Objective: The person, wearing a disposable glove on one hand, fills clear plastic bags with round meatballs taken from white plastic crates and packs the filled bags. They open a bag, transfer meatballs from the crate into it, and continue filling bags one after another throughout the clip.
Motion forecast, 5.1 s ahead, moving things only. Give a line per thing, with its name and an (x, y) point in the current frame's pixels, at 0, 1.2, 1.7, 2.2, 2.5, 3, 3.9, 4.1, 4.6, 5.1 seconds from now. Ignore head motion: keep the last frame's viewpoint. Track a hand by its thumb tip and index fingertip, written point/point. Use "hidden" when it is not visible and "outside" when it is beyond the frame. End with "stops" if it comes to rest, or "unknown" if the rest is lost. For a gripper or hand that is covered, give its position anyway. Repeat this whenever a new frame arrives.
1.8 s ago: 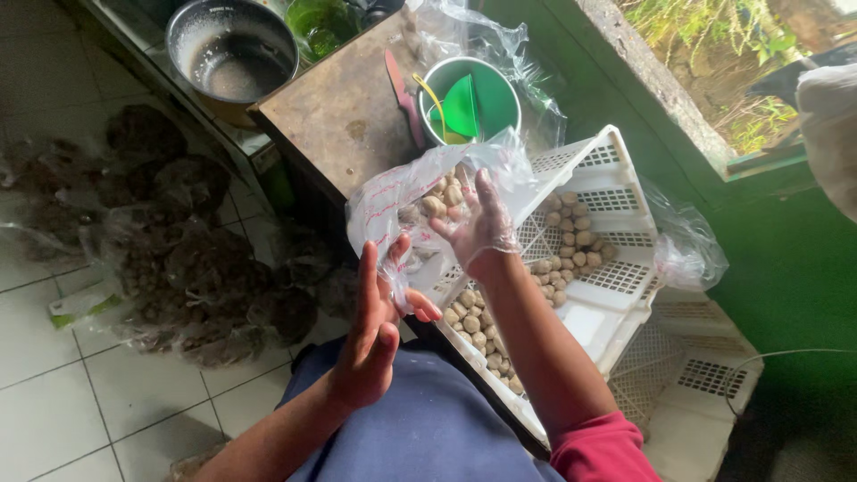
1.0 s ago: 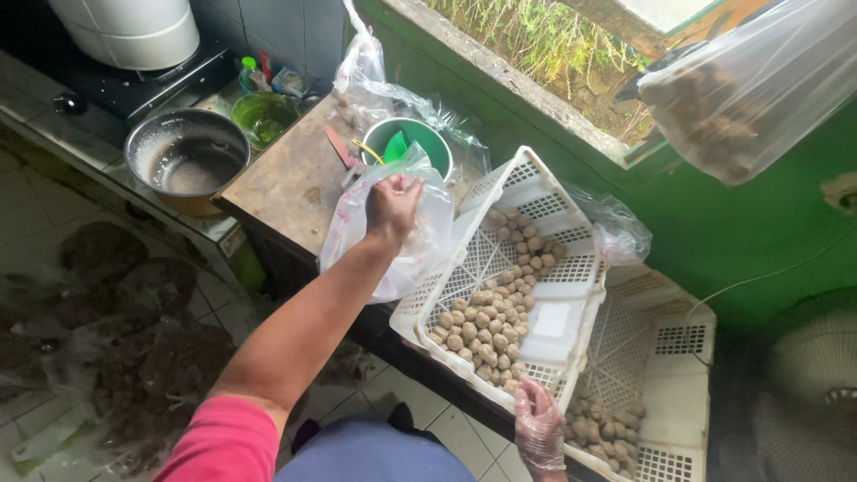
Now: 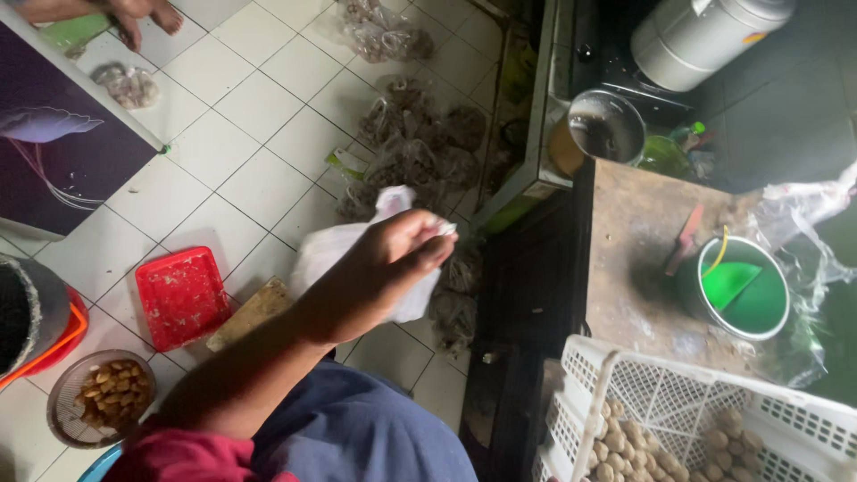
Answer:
white translucent plastic bag of meatballs: (362, 261) (261, 220) (220, 174) (233, 170) (233, 170) (233, 170) (233, 170) (233, 170) (233, 170) hidden
left hand: (454, 239)/(445, 256) (218, 140)/(232, 159) (210, 97)/(218, 115) (258, 209)/(247, 219) (292, 263)/(284, 274) (374, 230)/(368, 235) (635, 415)/(682, 388) (624, 406)/(667, 376) (626, 402)/(664, 373) (646, 420)/(673, 397)
right hand: (561, 441)/(589, 444) (403, 320)/(413, 325) unknown

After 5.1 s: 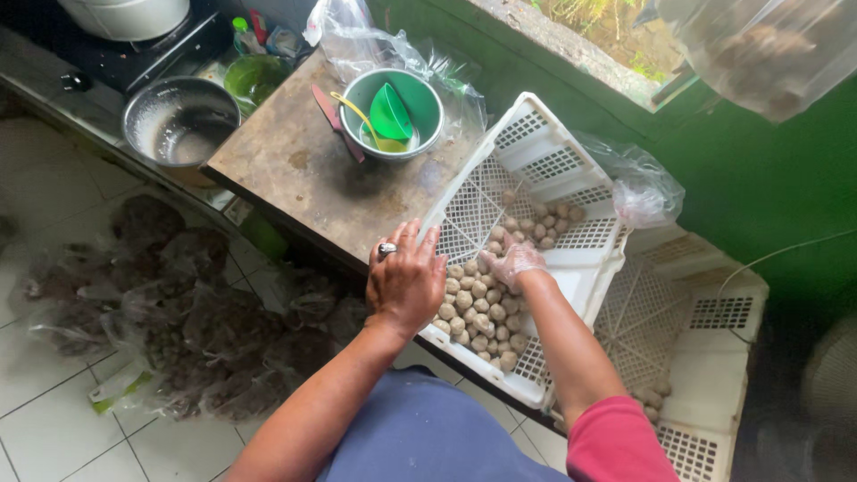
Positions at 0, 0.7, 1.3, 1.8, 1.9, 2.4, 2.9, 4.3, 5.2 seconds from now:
clear plastic bag with red print: (640, 187) (640, 187) (636, 179) (610, 214) (572, 253) (511, 359) (412, 300) (188, 301) (291, 349)
left hand: (443, 260)/(434, 226) (456, 285)/(454, 269) (450, 286)/(444, 258) (458, 284)/(452, 244) (466, 279)/(447, 223) (496, 350)/(521, 318) (400, 315)/(409, 304) (268, 370)/(254, 354) (266, 355)/(280, 359)
right hand: (476, 252)/(506, 229) (510, 239)/(529, 201) (606, 179)/(636, 164) (684, 249)/(656, 222) (658, 281)/(622, 245) (566, 352)/(551, 348) (505, 310)/(541, 281) (378, 349)/(369, 343) (389, 338)/(378, 312)

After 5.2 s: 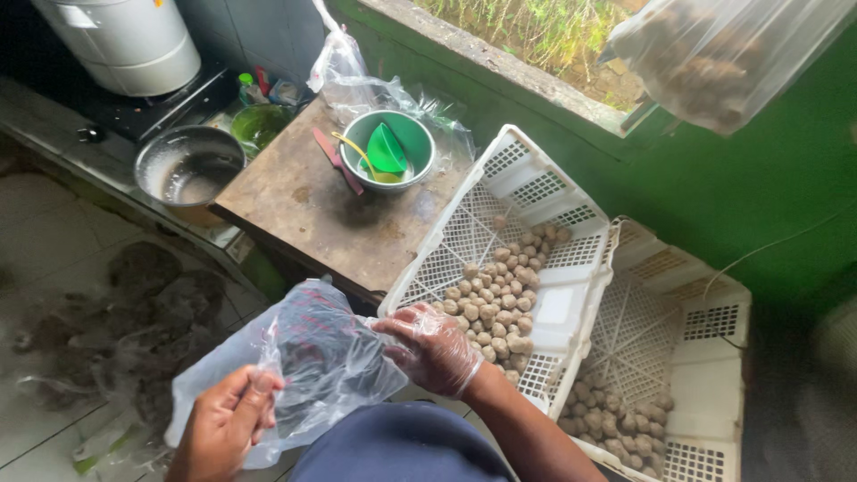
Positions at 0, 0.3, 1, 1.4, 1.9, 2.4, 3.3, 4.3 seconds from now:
clear plastic bag with red print: (295, 368) (281, 365) (539, 290) (519, 294) (441, 279) (470, 294) (477, 284) (472, 291)
left hand: (269, 378)/(282, 383) (294, 351)/(310, 325) (531, 255)/(554, 236) (494, 257)/(501, 256) (488, 299)/(481, 309) (476, 299)/(475, 267) (477, 286)/(472, 280) (461, 295)/(458, 289)
right hand: (389, 355)/(378, 329) (410, 337)/(400, 322) (654, 323)/(663, 301) (626, 309)/(636, 286) (459, 318)/(451, 304) (450, 339)/(469, 314) (491, 314)/(499, 289) (492, 320)/(489, 298)

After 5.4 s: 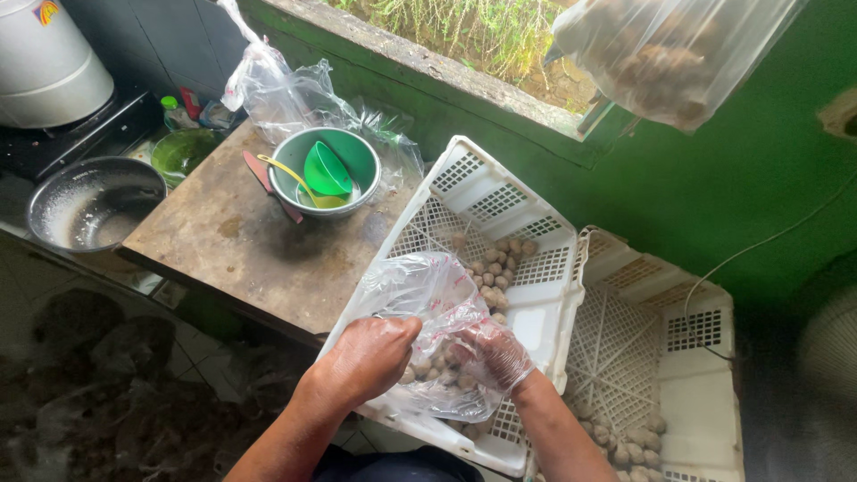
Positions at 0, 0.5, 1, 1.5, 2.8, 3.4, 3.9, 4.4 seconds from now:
clear plastic bag with red print: (422, 328) (424, 330) (426, 332) (430, 324) (425, 346) (424, 346) (430, 343) (434, 313)
left hand: (403, 346)/(401, 342) (404, 345)/(400, 341) (410, 350)/(400, 345) (412, 345)/(412, 340) (396, 394)/(393, 378) (390, 398)/(394, 378) (409, 358)/(404, 357) (434, 263)/(446, 280)
right hand: (456, 351)/(447, 331) (455, 350)/(447, 331) (456, 352)/(453, 340) (451, 365)/(460, 359) (442, 273)/(441, 239) (485, 279)/(492, 252) (465, 347)/(457, 317) (484, 354)/(491, 352)

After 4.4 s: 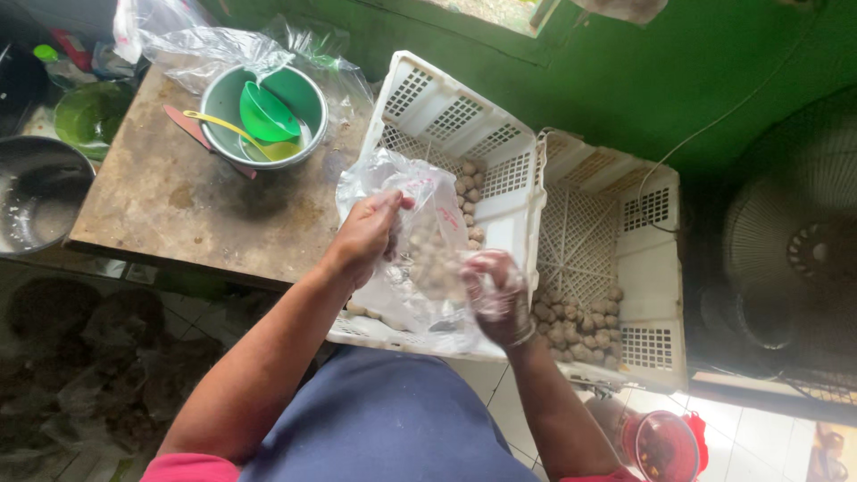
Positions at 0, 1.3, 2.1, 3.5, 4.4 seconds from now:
clear plastic bag with red print: (408, 241) (404, 243) (392, 217) (396, 260) (381, 248)
left hand: (399, 193)/(414, 207) (391, 230)/(403, 238) (381, 207)/(405, 200) (383, 253)/(396, 250) (364, 269)/(376, 270)
right hand: (461, 269)/(467, 265) (507, 285)/(504, 275) (443, 247)/(459, 210) (456, 271)/(458, 266) (424, 331)/(420, 309)

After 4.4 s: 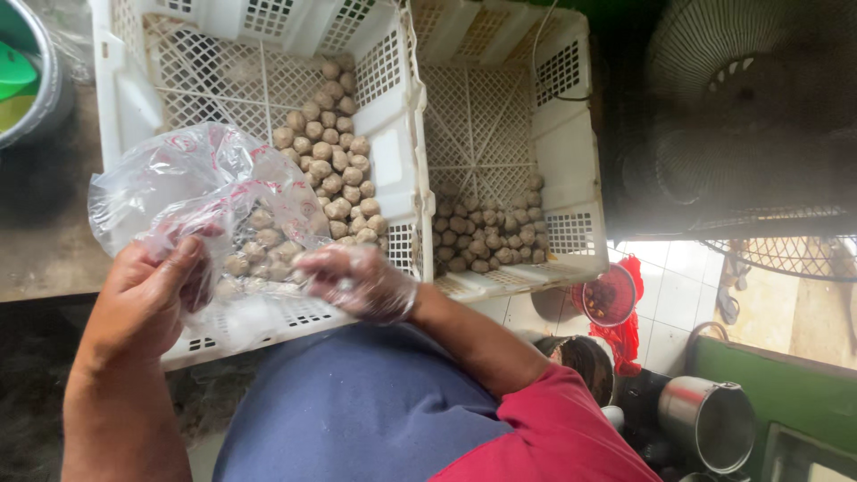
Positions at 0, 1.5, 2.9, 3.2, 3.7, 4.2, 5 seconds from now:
clear plastic bag with red print: (214, 208) (225, 221) (209, 207) (233, 219) (235, 223) (229, 219) (226, 217)
left hand: (196, 243)/(219, 238) (212, 214)/(237, 207) (195, 218)/(228, 197) (196, 215)/(228, 197) (204, 213)/(230, 201) (204, 215)/(234, 210) (216, 217)/(243, 206)
right hand: (311, 289)/(297, 265) (351, 211)/(352, 208) (272, 292)/(252, 262) (317, 168)/(312, 156) (347, 209)/(342, 196) (329, 177)/(318, 166) (292, 261)/(275, 224)

